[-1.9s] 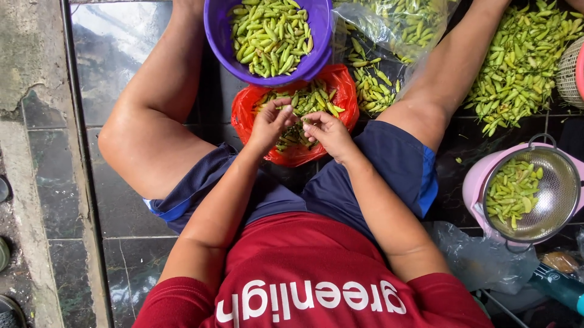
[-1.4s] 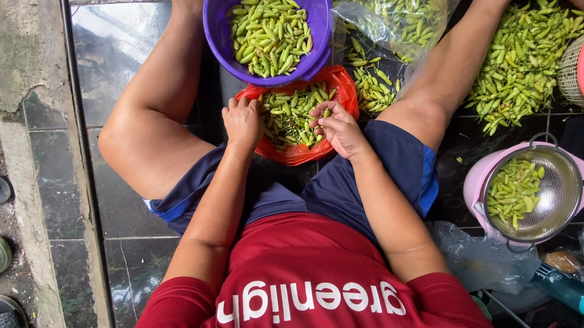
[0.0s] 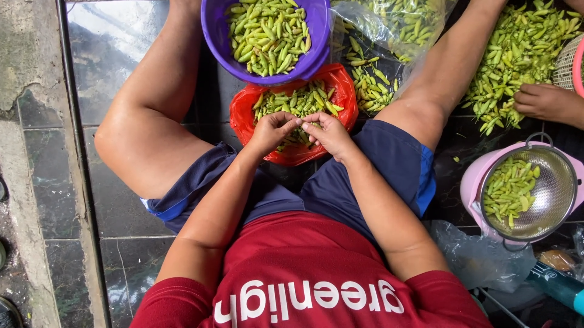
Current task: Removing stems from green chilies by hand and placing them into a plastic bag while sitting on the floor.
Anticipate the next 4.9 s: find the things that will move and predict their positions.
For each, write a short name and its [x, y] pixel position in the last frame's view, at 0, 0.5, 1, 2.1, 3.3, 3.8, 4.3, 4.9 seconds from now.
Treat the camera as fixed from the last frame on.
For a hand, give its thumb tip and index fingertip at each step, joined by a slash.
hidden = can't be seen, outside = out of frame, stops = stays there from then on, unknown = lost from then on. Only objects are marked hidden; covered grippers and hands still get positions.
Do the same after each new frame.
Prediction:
left hand: [299, 123]/[298, 123] [294, 116]/[294, 120] [284, 120]/[288, 90] [299, 125]/[300, 127] [281, 126]/[276, 121] [287, 108]/[285, 113] [291, 113]/[294, 125] [257, 111]/[252, 109]
right hand: [305, 126]/[305, 120] [310, 116]/[313, 115] [318, 108]/[317, 106] [312, 110]/[310, 117] [317, 108]/[316, 105] [293, 126]/[297, 118] [293, 130]/[296, 121] [315, 110]/[315, 105]

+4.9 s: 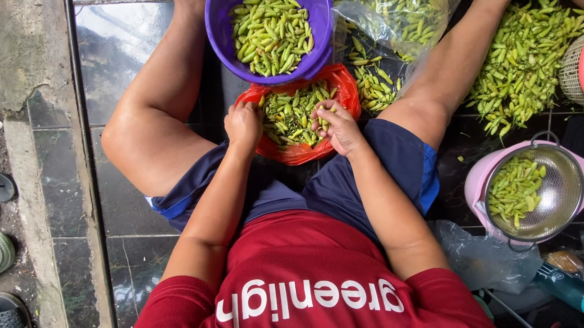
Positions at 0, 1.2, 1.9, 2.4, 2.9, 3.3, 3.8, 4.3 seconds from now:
left hand: [261, 111]/[255, 109] [303, 126]/[301, 125] [282, 120]/[276, 117] [298, 121]/[295, 105] [296, 114]/[296, 115] [300, 116]/[299, 114] [301, 118]/[301, 117] [304, 122]/[304, 120]
right hand: [318, 110]/[318, 104] [315, 109]/[314, 111] [327, 104]/[327, 100] [304, 125]/[305, 114] [299, 125]/[301, 115] [305, 116]/[307, 113] [307, 116]/[307, 114] [308, 116]/[309, 118]

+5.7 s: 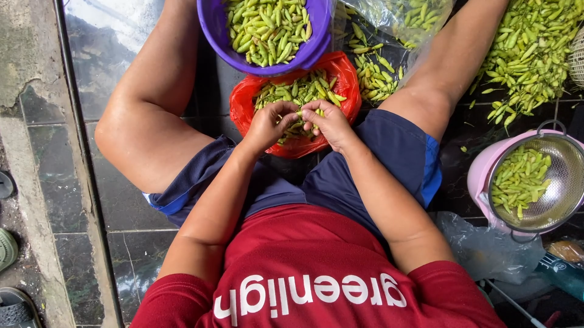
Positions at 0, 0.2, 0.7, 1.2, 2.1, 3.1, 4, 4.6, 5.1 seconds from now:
handful of green chilies: [316, 119] [318, 116] [314, 123] [332, 106] [316, 119] [314, 119] [326, 115] stops
left hand: [297, 117]/[294, 114] [293, 114]/[292, 114] [295, 112]/[296, 113] [285, 116]/[285, 109] [304, 109]/[299, 103] [294, 105]/[294, 109] [287, 101]/[279, 100] [302, 103]/[297, 98] [298, 108]/[297, 108]
right hand: [303, 112]/[304, 107] [305, 108]/[305, 104] [307, 104]/[305, 106] [333, 85]/[330, 91] [320, 90]/[307, 103] [303, 112]/[303, 105] [326, 96]/[320, 96] [313, 100]/[311, 96] [311, 100]/[310, 99]

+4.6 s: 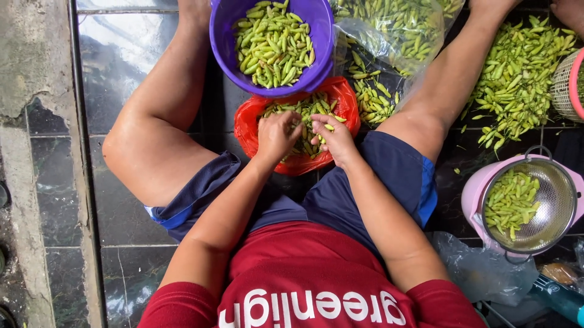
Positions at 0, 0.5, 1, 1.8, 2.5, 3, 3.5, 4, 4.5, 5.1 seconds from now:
left hand: [304, 124]/[299, 119] [300, 129]/[299, 129] [295, 125]/[296, 124] [293, 128]/[290, 127] [305, 138]/[305, 135] [298, 112]/[295, 107] [297, 122]/[295, 123] [293, 118]/[295, 127] [283, 149]/[266, 136] [277, 138]/[273, 136]
right hand: [314, 122]/[312, 117] [313, 121]/[311, 121] [322, 113]/[320, 116] [314, 120]/[314, 120] [317, 120]/[314, 123] [330, 112]/[328, 112] [307, 125]/[308, 121] [310, 121]/[311, 122] [311, 118]/[312, 122] [315, 95]/[314, 89]

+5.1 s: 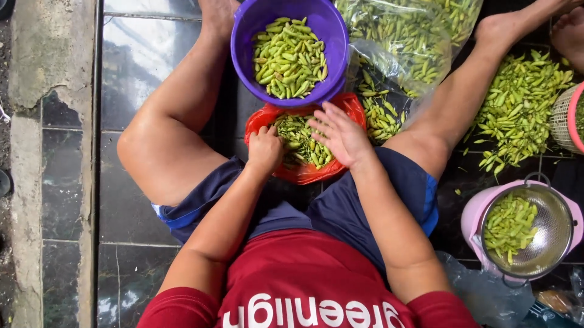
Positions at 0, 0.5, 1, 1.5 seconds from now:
left hand: [283, 146]/[279, 143] [305, 148]/[301, 144] [312, 153]/[306, 151] [301, 133]/[299, 135]
right hand: [327, 107]/[325, 101] [310, 139]/[313, 132] [316, 132]/[313, 140] [324, 129]/[318, 134]

